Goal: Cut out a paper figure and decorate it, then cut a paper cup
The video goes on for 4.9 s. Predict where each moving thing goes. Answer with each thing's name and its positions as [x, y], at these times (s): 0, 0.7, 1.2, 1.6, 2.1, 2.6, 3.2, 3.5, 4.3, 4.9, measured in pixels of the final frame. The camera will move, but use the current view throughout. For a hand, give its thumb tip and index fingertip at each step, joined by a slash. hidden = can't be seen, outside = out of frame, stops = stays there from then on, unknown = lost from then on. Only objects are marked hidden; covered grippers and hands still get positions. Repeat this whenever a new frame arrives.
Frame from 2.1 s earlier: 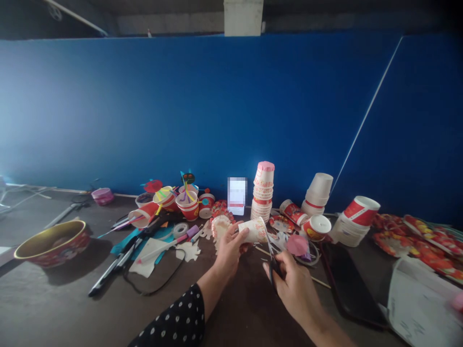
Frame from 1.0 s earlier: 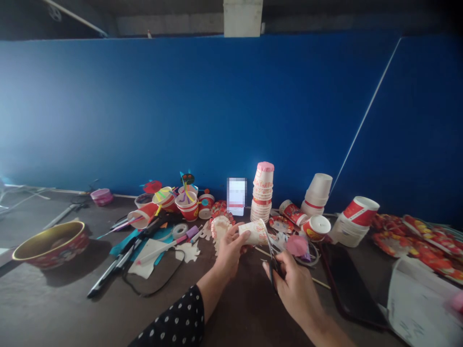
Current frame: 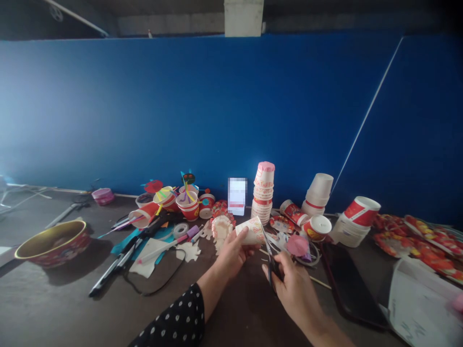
left hand: [249, 226]/[251, 226] [253, 232]/[251, 229] [253, 232]/[250, 228] [252, 231]/[249, 226] [251, 231]/[245, 221] [253, 235]/[250, 226] [252, 233]/[245, 223] [251, 233]/[245, 222] [245, 227]/[244, 223] [251, 233]/[248, 226]

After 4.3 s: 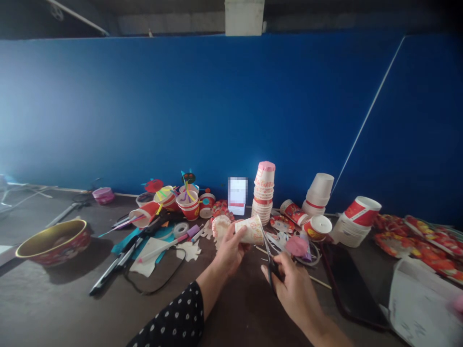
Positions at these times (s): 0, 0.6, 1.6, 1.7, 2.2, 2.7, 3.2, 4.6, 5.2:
left hand: [246, 226]/[245, 222] [252, 233]/[249, 225] [250, 233]/[246, 220] [249, 230]/[249, 220] [251, 230]/[248, 224] [253, 233]/[251, 228] [252, 232]/[248, 224] [254, 236]/[251, 228] [253, 238]/[251, 226]

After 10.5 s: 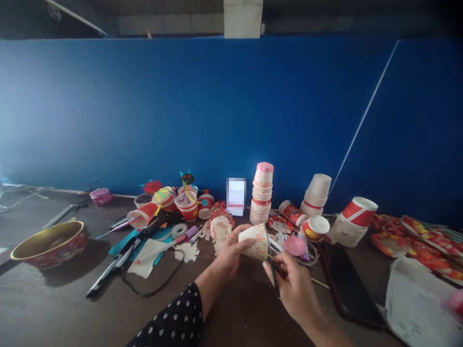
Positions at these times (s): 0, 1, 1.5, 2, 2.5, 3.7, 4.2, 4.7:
white patterned paper cup: [254, 242] [250, 239] [251, 235] [257, 243] [265, 254] [250, 240] [241, 239] [240, 239]
black-handled scissors: [273, 263] [287, 249] [288, 251] [289, 253] [287, 253] [268, 263] [262, 271] [262, 266]
left hand: [255, 239]/[253, 229] [245, 232]/[247, 227] [244, 229]/[246, 227] [253, 243]/[253, 233] [266, 256]/[269, 242] [249, 233]/[250, 229] [239, 230]/[242, 228] [238, 232]/[235, 222]
right hand: [265, 266]/[271, 270] [279, 252]/[286, 244] [279, 253]/[281, 249] [277, 255]/[281, 246] [275, 258]/[282, 245] [258, 270]/[264, 255] [255, 275]/[256, 264] [255, 275]/[256, 265]

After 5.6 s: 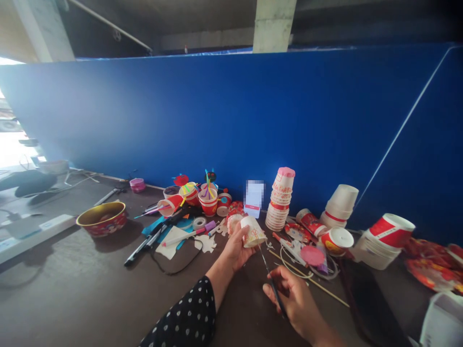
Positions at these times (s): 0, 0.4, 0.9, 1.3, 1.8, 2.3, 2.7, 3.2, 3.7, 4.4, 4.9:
white patterned paper cup: [252, 232] [262, 238] [264, 239] [264, 237] [264, 237] [263, 237] [264, 237] [263, 238] [263, 238] [266, 240] [269, 243]
black-handled scissors: [270, 276] [273, 275] [274, 273] [276, 273] [276, 273] [276, 274] [276, 273] [275, 271] [274, 271] [276, 272] [278, 269]
left hand: [250, 225]/[250, 220] [261, 231]/[259, 224] [264, 233]/[260, 224] [266, 246]/[260, 220] [270, 254]/[259, 219] [270, 253]/[259, 221] [271, 257]/[259, 221] [271, 259]/[258, 220] [272, 259]/[258, 221] [275, 260]/[261, 224] [278, 266]/[267, 229]
right hand: [264, 284]/[267, 284] [265, 280]/[268, 277] [267, 277]/[269, 274] [268, 276]/[270, 277] [266, 279]/[271, 276] [267, 279]/[270, 276] [267, 276]/[270, 276] [267, 275]/[270, 278] [266, 276]/[269, 279] [267, 275]/[270, 277] [269, 275]/[271, 275]

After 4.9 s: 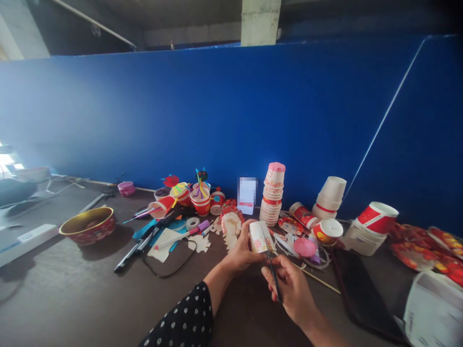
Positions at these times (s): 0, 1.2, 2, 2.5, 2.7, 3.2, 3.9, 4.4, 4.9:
white patterned paper cup: [261, 238] [261, 238] [262, 239] [262, 238] [261, 238] [261, 238] [258, 233] stops
left hand: [270, 260]/[259, 224] [270, 260]/[259, 224] [271, 260]/[259, 224] [270, 261]/[259, 224] [271, 260]/[259, 224] [270, 260]/[258, 222] [267, 251]/[252, 217] [265, 247]/[248, 215] [267, 251]/[251, 218]
right hand: [262, 269]/[264, 270] [262, 269]/[265, 269] [261, 271]/[265, 269] [261, 270]/[265, 269] [261, 269]/[265, 269] [261, 268]/[264, 268] [263, 269]/[265, 269] [259, 279]/[264, 275] [259, 277]/[264, 275]

